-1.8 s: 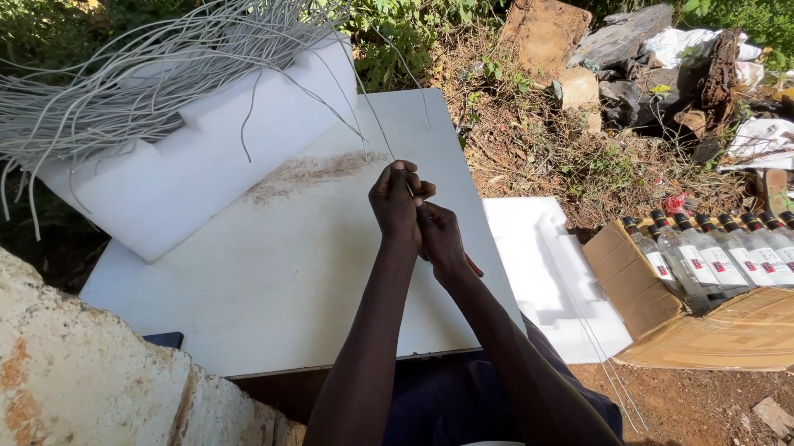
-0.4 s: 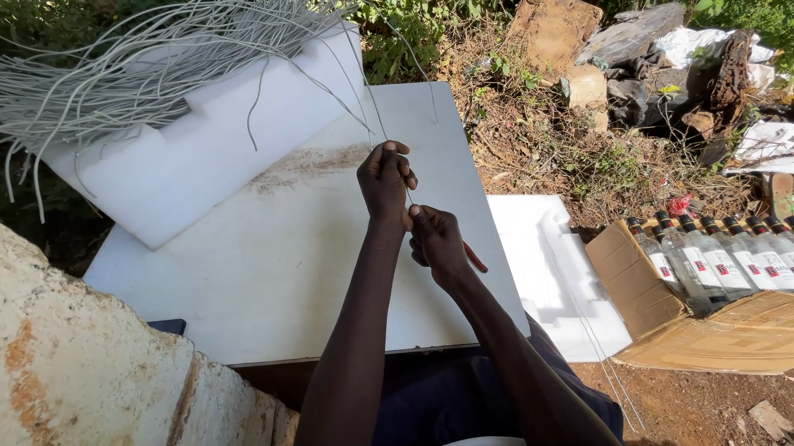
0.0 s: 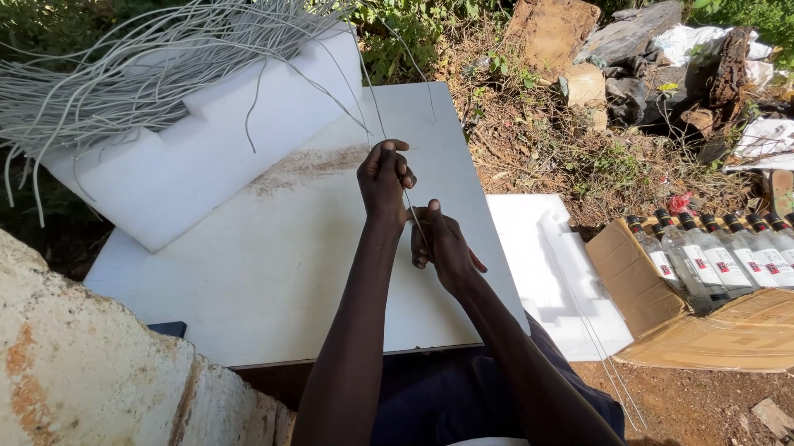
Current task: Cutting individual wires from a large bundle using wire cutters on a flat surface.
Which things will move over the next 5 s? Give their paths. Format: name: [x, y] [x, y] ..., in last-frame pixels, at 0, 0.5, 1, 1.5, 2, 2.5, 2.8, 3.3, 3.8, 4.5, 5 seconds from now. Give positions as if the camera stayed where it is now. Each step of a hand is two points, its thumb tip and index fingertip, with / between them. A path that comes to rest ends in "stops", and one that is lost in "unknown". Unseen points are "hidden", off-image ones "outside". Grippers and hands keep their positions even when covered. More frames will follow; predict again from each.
red-handled pliers: [459, 248] [452, 247] [442, 244] [451, 245] [437, 237] [442, 242] [449, 242] [446, 240] [436, 233] stops
single gray wire: [382, 130] [370, 133] [377, 136] [362, 141] [357, 140] [363, 136] [361, 142] [351, 150] [360, 139] [362, 134] [367, 136]
left hand: [389, 144]/[407, 147] [379, 144]/[395, 141] [397, 167]/[410, 169] [386, 172]/[400, 171] [373, 161]/[385, 156] [386, 166]/[399, 164] [381, 168]/[395, 166] [372, 171]/[386, 167] [372, 151]/[384, 141] [374, 149]/[392, 148] [377, 156]/[393, 159]
right hand: [431, 198]/[400, 222] [412, 224]/[400, 237] [419, 216]/[415, 242] [415, 215]/[412, 239] [418, 214]/[407, 232] [418, 215]/[418, 241] [420, 211]/[419, 237] [414, 210]/[417, 236] [421, 216]/[413, 233] [412, 212]/[419, 244] [404, 220]/[409, 252]

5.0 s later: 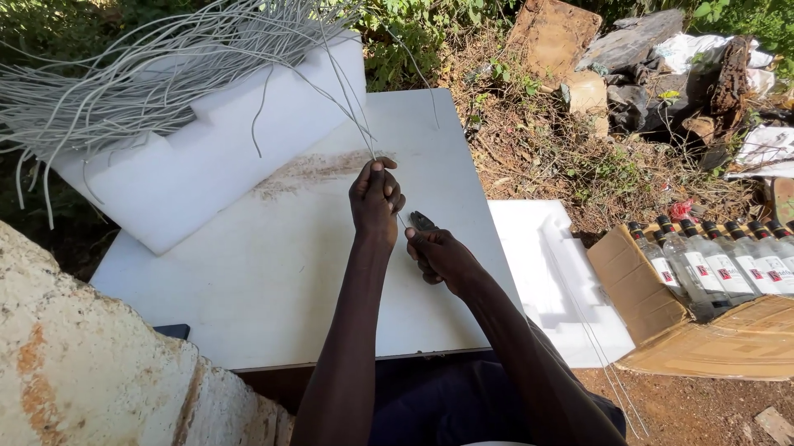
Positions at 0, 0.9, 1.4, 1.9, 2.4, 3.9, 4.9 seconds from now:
red-handled pliers: [438, 238] [442, 245] [448, 246] [448, 246] [448, 246] [449, 245] [450, 210]
single gray wire: [368, 142] [326, 153] [318, 157] [322, 202] [348, 227] [386, 235] [385, 236]
left hand: [379, 162]/[394, 166] [346, 164]/[356, 155] [320, 160]/[331, 155] [333, 183]/[361, 179] [375, 211]/[393, 200] [353, 270]/[355, 269] [349, 267]/[351, 269]
right hand: [405, 226]/[409, 257] [438, 232]/[426, 238] [504, 209]/[495, 216] [573, 189]/[563, 189] [496, 177]/[479, 182] [442, 241]/[457, 217] [450, 210]/[442, 200]

